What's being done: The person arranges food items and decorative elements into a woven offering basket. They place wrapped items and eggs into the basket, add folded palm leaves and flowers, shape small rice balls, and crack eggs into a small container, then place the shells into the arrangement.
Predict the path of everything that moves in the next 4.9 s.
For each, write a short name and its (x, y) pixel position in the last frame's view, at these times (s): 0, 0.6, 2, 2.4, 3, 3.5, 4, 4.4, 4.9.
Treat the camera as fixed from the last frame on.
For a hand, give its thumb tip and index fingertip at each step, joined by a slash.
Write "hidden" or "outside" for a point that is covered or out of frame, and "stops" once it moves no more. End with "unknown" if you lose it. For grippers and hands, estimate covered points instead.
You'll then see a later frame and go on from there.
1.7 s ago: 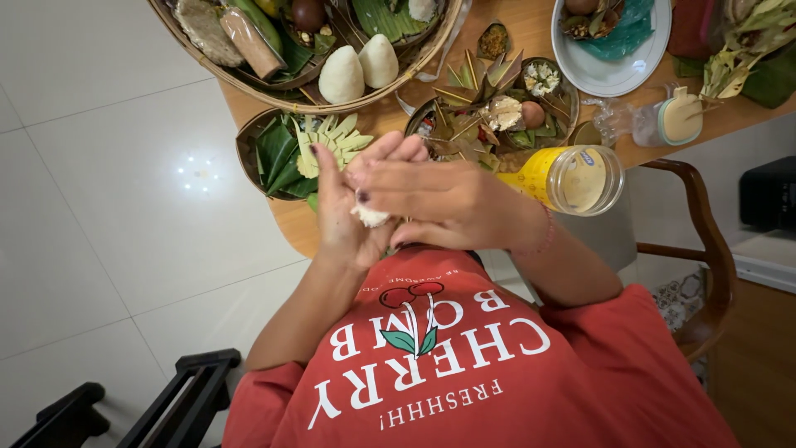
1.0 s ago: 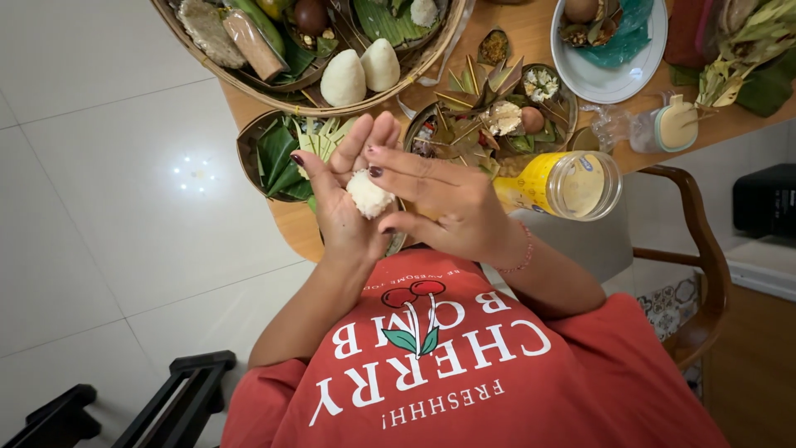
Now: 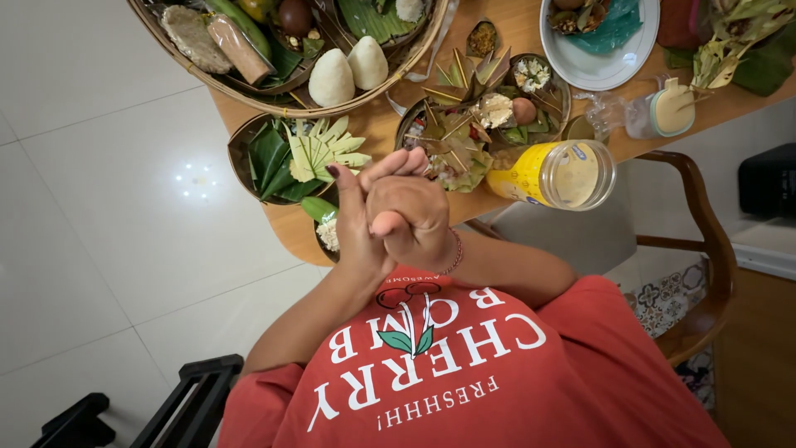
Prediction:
small white rice ball: (374, 200) (375, 196) (362, 193) (377, 205) (373, 195) (370, 205) (371, 193) (394, 193) (422, 150)
left hand: (330, 169)/(405, 149) (302, 162)/(381, 126) (324, 162)/(369, 132) (287, 172)/(372, 120) (293, 167)/(369, 115) (306, 163)/(371, 120) (305, 161)/(372, 121) (325, 157)/(401, 119) (334, 136)/(405, 91)
right hand: (372, 225)/(375, 234) (414, 167)/(401, 157) (364, 209)/(353, 193) (362, 227)/(348, 200) (378, 185)/(346, 175) (349, 215)/(345, 199) (353, 221)/(348, 158) (398, 209)/(385, 174) (430, 164)/(410, 142)

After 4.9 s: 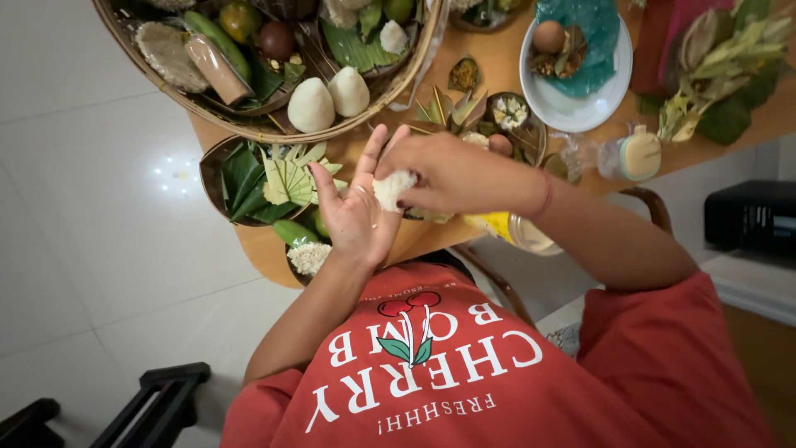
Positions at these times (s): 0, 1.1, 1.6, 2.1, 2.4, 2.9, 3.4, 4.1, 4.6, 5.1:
small white rice ball: (393, 189) (343, 63) (347, 51) stops
left hand: (306, 168)/(382, 125) (331, 165)/(353, 153) (330, 164)/(352, 151) (277, 173)/(358, 137) (331, 180)/(407, 163) (465, 92)/(505, 84) (520, 5)/(521, 25) outside/(491, 9) outside outside
right hand: (401, 203)/(382, 181) (360, 60)/(349, 60) (364, 50)/(349, 31) (362, 238)/(347, 215) (375, 227)/(378, 227) (524, 144)/(521, 141) (519, 54)/(515, 52) (502, 45)/(496, 19) (596, 27)/(553, 3) (790, 101)/(791, 90)

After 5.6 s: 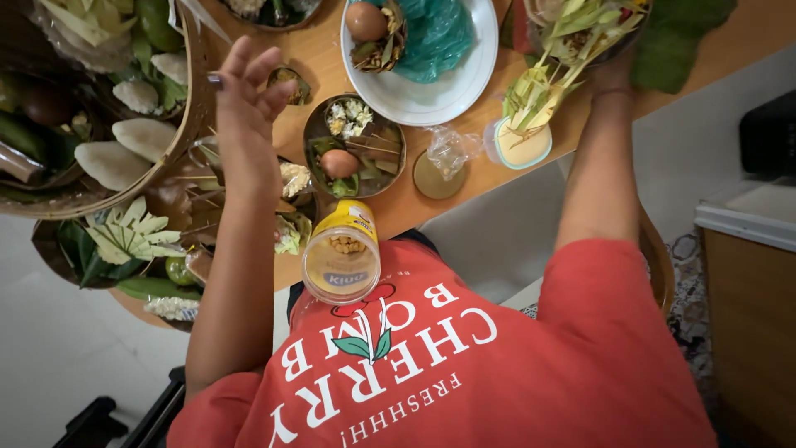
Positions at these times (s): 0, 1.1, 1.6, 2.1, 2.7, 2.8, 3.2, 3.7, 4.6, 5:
offering bowl with palm-leaf fronds and flowers: (582, 22) (581, 23) (630, 24) (652, 34) (677, 45) (675, 45) (641, 48) (655, 38) stops
brown oblong sweet potato: hidden hidden hidden hidden hidden hidden hidden hidden (536, 63) (385, 166)
left hand: (225, 86)/(253, 44) (358, 165)/(357, 133) (357, 166)/(354, 131) (357, 168)/(356, 129) (359, 165)/(357, 130) (360, 165)/(360, 130) (367, 167)/(366, 133) (359, 172)/(354, 131) (355, 189)/(355, 148) (385, 198)/(369, 141)
right hand: (611, 2)/outside (618, 40)/(616, 38) (687, 15)/(686, 14) unknown

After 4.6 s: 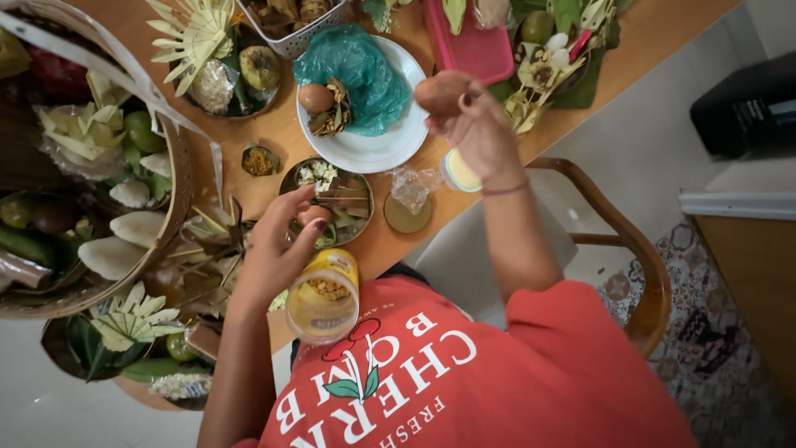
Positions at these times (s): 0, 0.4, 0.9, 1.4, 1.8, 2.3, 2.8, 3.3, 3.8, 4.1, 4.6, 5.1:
brown oblong sweet potato: (445, 92) (336, 197) (322, 213) (331, 191) (319, 209) (314, 214) (309, 217) (310, 216) (310, 214) (311, 213) (361, 159) (327, 203)
left hand: (316, 222)/(312, 189) (339, 223)/(315, 177) (292, 208)/(312, 219) (313, 223)/(295, 186) (315, 227)/(294, 191) (303, 230)/(288, 195) (303, 233)/(284, 202) (291, 230)/(285, 203) (299, 230)/(283, 200) (302, 231)/(284, 197) (285, 231)/(272, 199) (304, 230)/(286, 195)
right hand: (474, 90)/(453, 76) (363, 170)/(337, 186) (322, 235)/(314, 182) (353, 171)/(324, 176) (342, 198)/(321, 188) (337, 208)/(321, 190) (327, 230)/(313, 190) (329, 226)/(316, 191) (326, 227)/(314, 188) (324, 230)/(315, 187) (364, 167)/(364, 134) (326, 227)/(329, 172)

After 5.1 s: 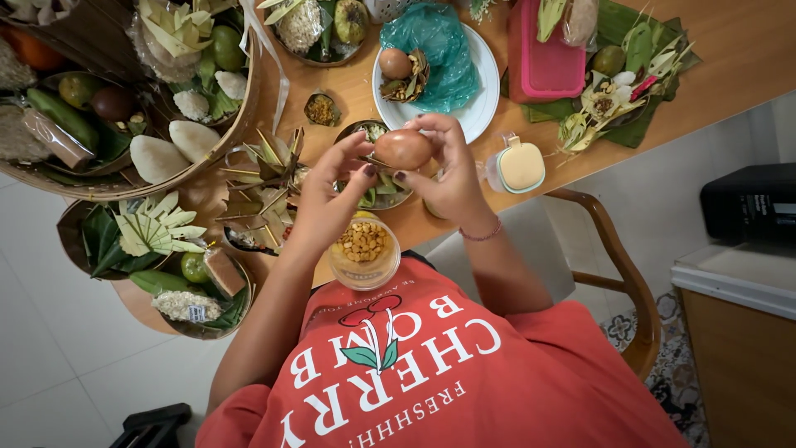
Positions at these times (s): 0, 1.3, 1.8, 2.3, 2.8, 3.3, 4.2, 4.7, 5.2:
brown oblong sweet potato: (403, 149) (319, 152) (277, 126) (290, 123) (283, 122) (289, 122) (337, 105) (343, 136) (348, 137)
left hand: (372, 171)/(365, 132) (323, 165)/(319, 137) (273, 133)/(270, 106) (286, 128)/(279, 103) (282, 133)/(272, 105) (278, 125)/(291, 105) (296, 151)/(308, 130) (301, 168)/(308, 142) (323, 171)/(288, 125)
right hand: (395, 172)/(417, 118) (428, 145)/(416, 143) (394, 131)/(387, 122) outside outside outside (349, 108)/(330, 76) (363, 128)/(336, 96) (374, 119)/(338, 138)

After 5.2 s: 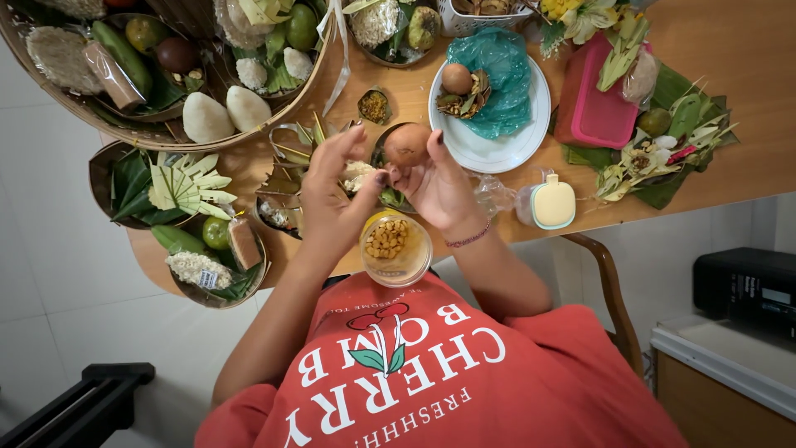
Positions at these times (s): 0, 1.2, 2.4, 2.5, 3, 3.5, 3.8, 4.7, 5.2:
brown oblong sweet potato: (407, 146) (458, 137) (677, 201) (673, 200) (680, 183) (683, 186) (672, 192) (674, 190) (685, 185)
left hand: (383, 175)/(364, 125) (393, 177)/(375, 127) (397, 183)/(397, 143) (397, 184)/(397, 145) (354, 166)/(349, 128) (350, 163)/(343, 128) (348, 164)/(340, 127) (353, 165)/(347, 128) (326, 155)/(333, 170)
right hand: (436, 134)/(396, 144) (465, 147)/(473, 118) (684, 194)/(687, 207) (676, 188)/(677, 205) (679, 180)/(686, 191) (680, 190)/(677, 197) (674, 187)/(672, 200) (676, 200)/(715, 204) (554, 154)/(579, 139)

